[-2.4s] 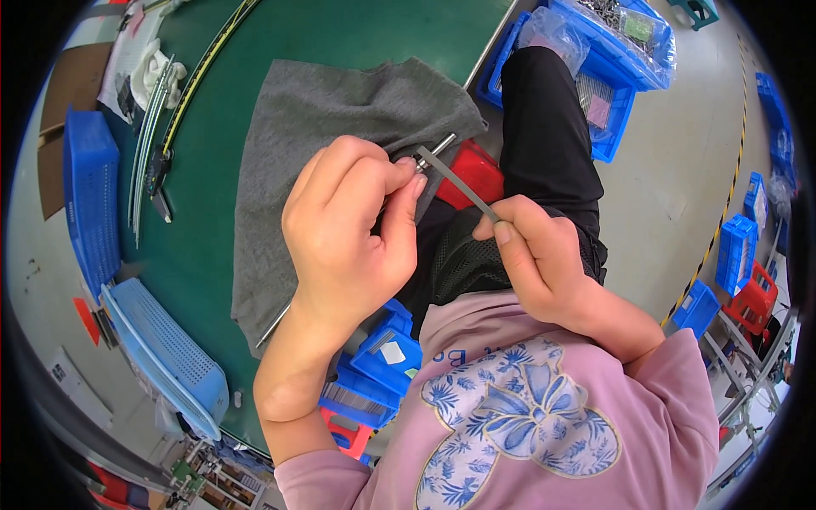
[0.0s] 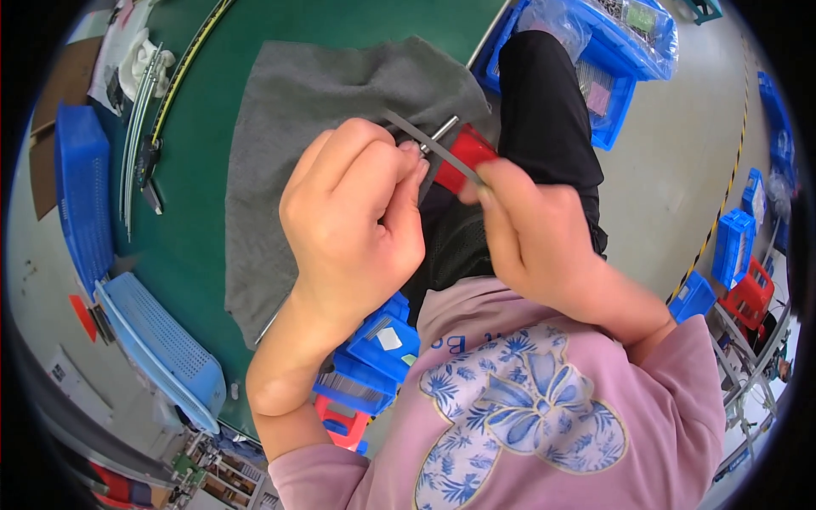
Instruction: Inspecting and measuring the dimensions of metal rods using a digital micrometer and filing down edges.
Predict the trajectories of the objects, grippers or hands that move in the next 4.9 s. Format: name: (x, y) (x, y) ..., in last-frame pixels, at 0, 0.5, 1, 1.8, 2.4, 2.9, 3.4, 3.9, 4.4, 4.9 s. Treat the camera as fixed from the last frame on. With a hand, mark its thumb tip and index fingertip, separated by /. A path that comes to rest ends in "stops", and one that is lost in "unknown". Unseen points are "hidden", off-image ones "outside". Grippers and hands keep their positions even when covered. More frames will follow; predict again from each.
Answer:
long steel rod: (431, 140) (436, 141) (432, 138) (434, 138) (435, 134) (438, 143) (441, 154) (443, 127) (437, 137) (433, 136)
flat metal hand file: (436, 149) (461, 162) (409, 128) (397, 111) (399, 120) (457, 169) (428, 148) (442, 123) (429, 130) (441, 132)
left hand: (410, 168)/(402, 172) (410, 168)/(403, 170) (407, 168)/(398, 171) (407, 166)/(397, 171) (407, 165)/(400, 166) (409, 173)/(402, 175) (418, 181)/(410, 186) (428, 149)/(418, 150) (422, 159)/(407, 170) (411, 162)/(405, 163)
right hand: (491, 196)/(479, 187) (506, 199)/(494, 189) (459, 188)/(456, 174) (449, 181)/(447, 165) (465, 179)/(455, 159) (491, 211)/(480, 197) (465, 199)/(465, 185) (471, 171)/(475, 159) (461, 168)/(464, 164) (479, 184)/(478, 178)

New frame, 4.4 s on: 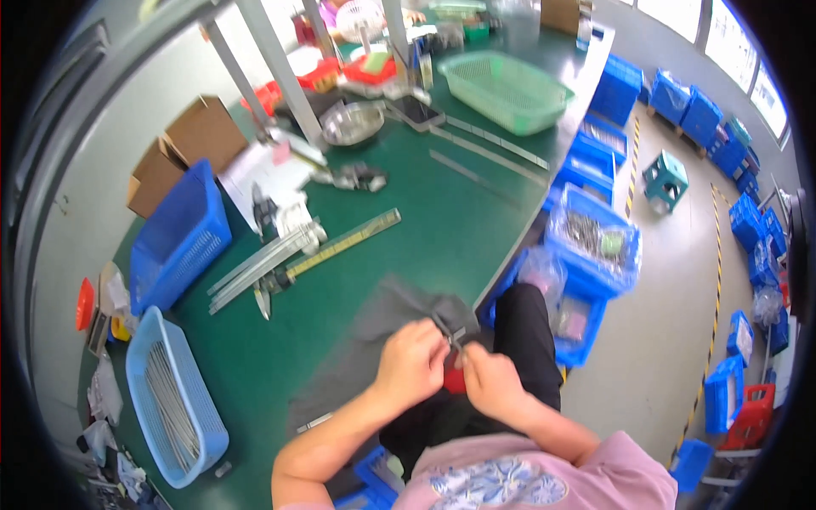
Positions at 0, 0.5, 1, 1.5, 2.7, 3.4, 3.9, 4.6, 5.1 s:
flat metal hand file: (449, 334) (457, 334) (451, 336) (436, 320) (442, 330) (441, 334) (436, 324) (450, 347) (439, 332)
right hand: (463, 359)/(466, 357) (473, 364)/(473, 362) (464, 371)/(462, 356) (455, 366)/(460, 359) (462, 367)/(468, 362) (453, 369)/(457, 366) (450, 366)/(456, 358) (472, 380)/(474, 379) (453, 371)/(461, 369)

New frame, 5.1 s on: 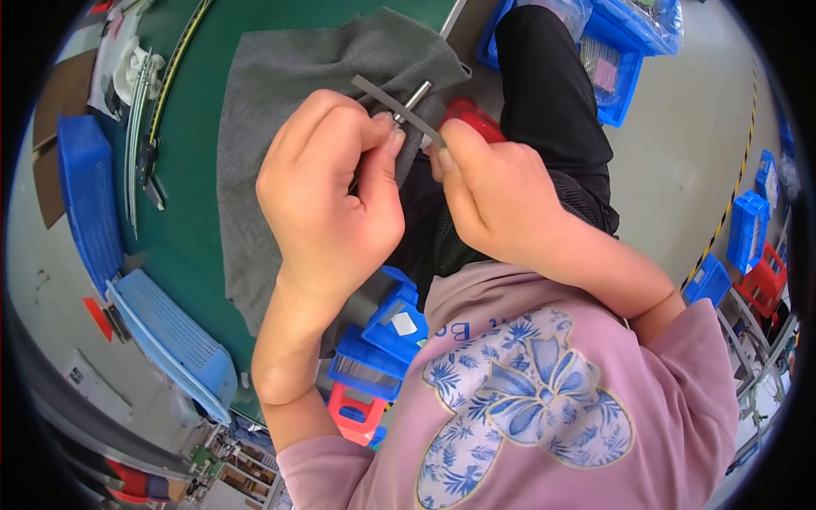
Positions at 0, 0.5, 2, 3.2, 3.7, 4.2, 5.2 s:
long steel rod: (408, 106) (404, 118) (420, 119) (414, 120) (413, 119) (403, 122) (391, 143)
flat metal hand file: (400, 110) (485, 163) (417, 123) (392, 115) (427, 136) (494, 125) outside
right hand: (443, 172)/(455, 166) (505, 197)/(505, 196) (473, 175)/(465, 164) (455, 161)/(447, 170) (469, 171)/(463, 177) (521, 176)/(515, 171) (456, 23)/(479, 17)

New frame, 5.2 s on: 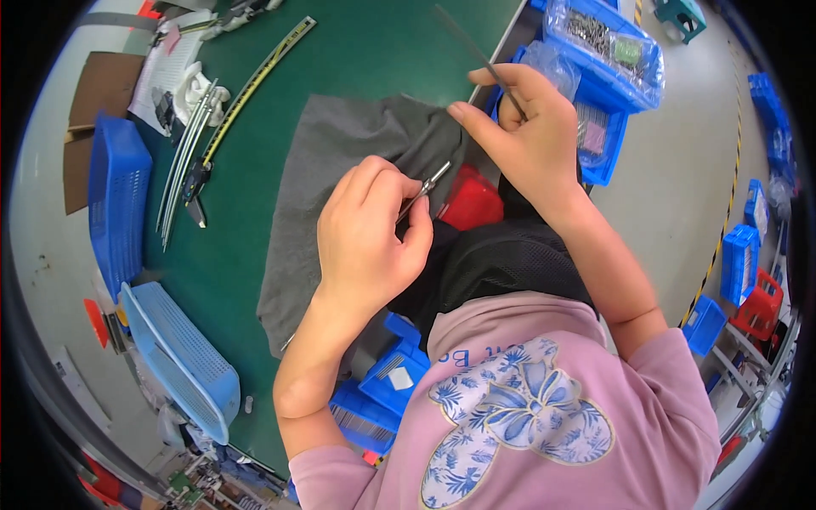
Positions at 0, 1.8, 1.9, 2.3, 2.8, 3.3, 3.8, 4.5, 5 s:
long steel rod: (416, 199) (341, 265) (337, 268) (275, 252) (245, 303) (219, 326) (200, 340) (209, 345) (216, 349)
flat metal hand file: (485, 64) (272, 157) stops
digital micrometer: (249, 10) (249, 10) (249, 10) (249, 10) (249, 10) (245, 36) (127, 170) (97, 247) (108, 231)
left hand: (416, 201)/(407, 198) (370, 221)/(399, 198) (355, 217)/(381, 192) (319, 195)/(335, 174) (255, 247)/(270, 221) (229, 288)/(240, 266) (227, 329)/(252, 288) unknown
right hand: (467, 110)/(483, 105) (374, 155)/(368, 137) (372, 157)/(367, 139) (291, 3)/outside outside (256, 23)/(280, 12) (281, 3)/(212, 130) (215, 25)/(217, 193) (237, 3)/(218, 197)

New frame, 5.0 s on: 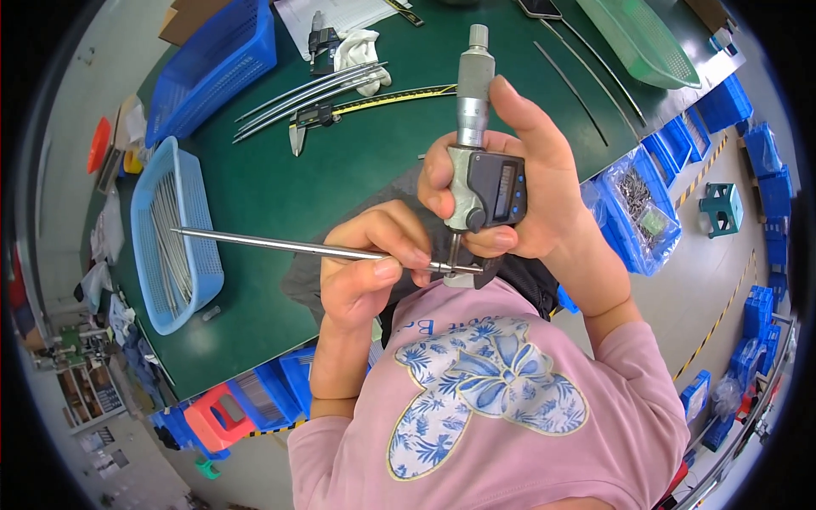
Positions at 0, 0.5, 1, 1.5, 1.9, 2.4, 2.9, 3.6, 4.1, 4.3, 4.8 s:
long steel rod: (329, 251) (334, 253) (334, 256) (339, 255) (341, 257) (339, 264) (345, 264) (342, 268) (316, 249) (359, 221) (379, 211)
digital micrometer: (479, 178) (523, 178) (512, 183) (523, 176) (528, 188) (524, 193) (535, 195) (535, 197) (532, 163) (483, 90) (504, 79)
left hand: (383, 271)/(417, 260) (370, 272)/(400, 266) (370, 278)/(401, 272) (371, 276)/(403, 269) (369, 279)/(395, 274) (368, 289)/(400, 285) (365, 289)/(397, 282) (368, 292)/(400, 284) (361, 287)/(397, 301) (351, 317)/(359, 348) (324, 295)/(399, 315)
right hand: (503, 80)/(434, 175) (491, 87)/(422, 191) (493, 97)/(423, 185) (494, 99)/(433, 190) (497, 104)/(421, 202) (501, 106)/(425, 204) (499, 112)/(426, 206) (505, 113)/(428, 208) (520, 108)/(444, 166) (455, 76)/(442, 78) (467, 76)/(467, 66)

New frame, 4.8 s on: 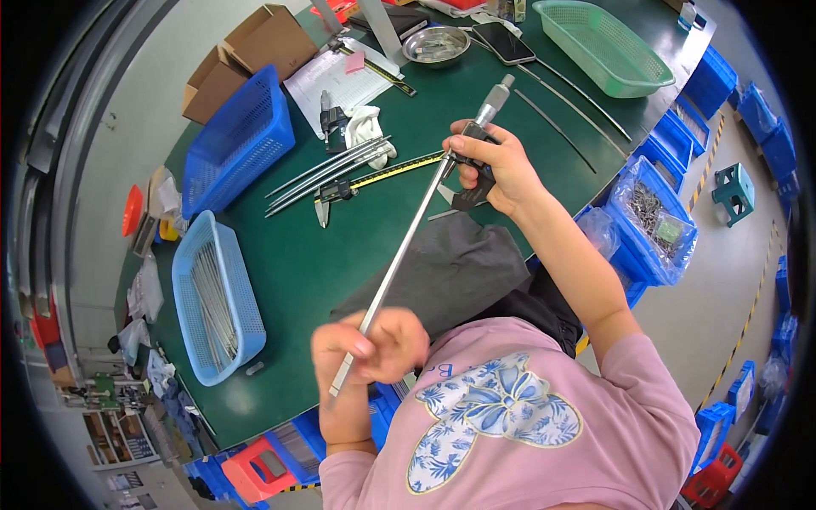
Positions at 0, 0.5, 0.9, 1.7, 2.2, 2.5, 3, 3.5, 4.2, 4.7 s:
long steel rod: (393, 270) (338, 292) (361, 287) (362, 289) (366, 286) (367, 284) (369, 291) stops
digital micrometer: (476, 144) (468, 205) (510, 218) (483, 223) (488, 228) (482, 232) (471, 241) stops
left hand: (354, 341)/(418, 355) (377, 268)/(364, 216) (368, 281)/(408, 278) (390, 284)/(424, 288) (395, 281)/(427, 288) (397, 281)/(425, 289) (385, 290)/(413, 295) (385, 290)/(414, 300) (381, 291)/(409, 300) (379, 289)/(407, 300)
right hand: (454, 141)/(455, 130) (446, 205)/(443, 189) (545, 136)/(474, 209) (495, 144)/(442, 224) (505, 142)/(442, 225) (499, 142)/(441, 233) (492, 154)/(428, 248) (492, 162)/(439, 244) (496, 161)/(430, 247) (493, 165)/(440, 244)

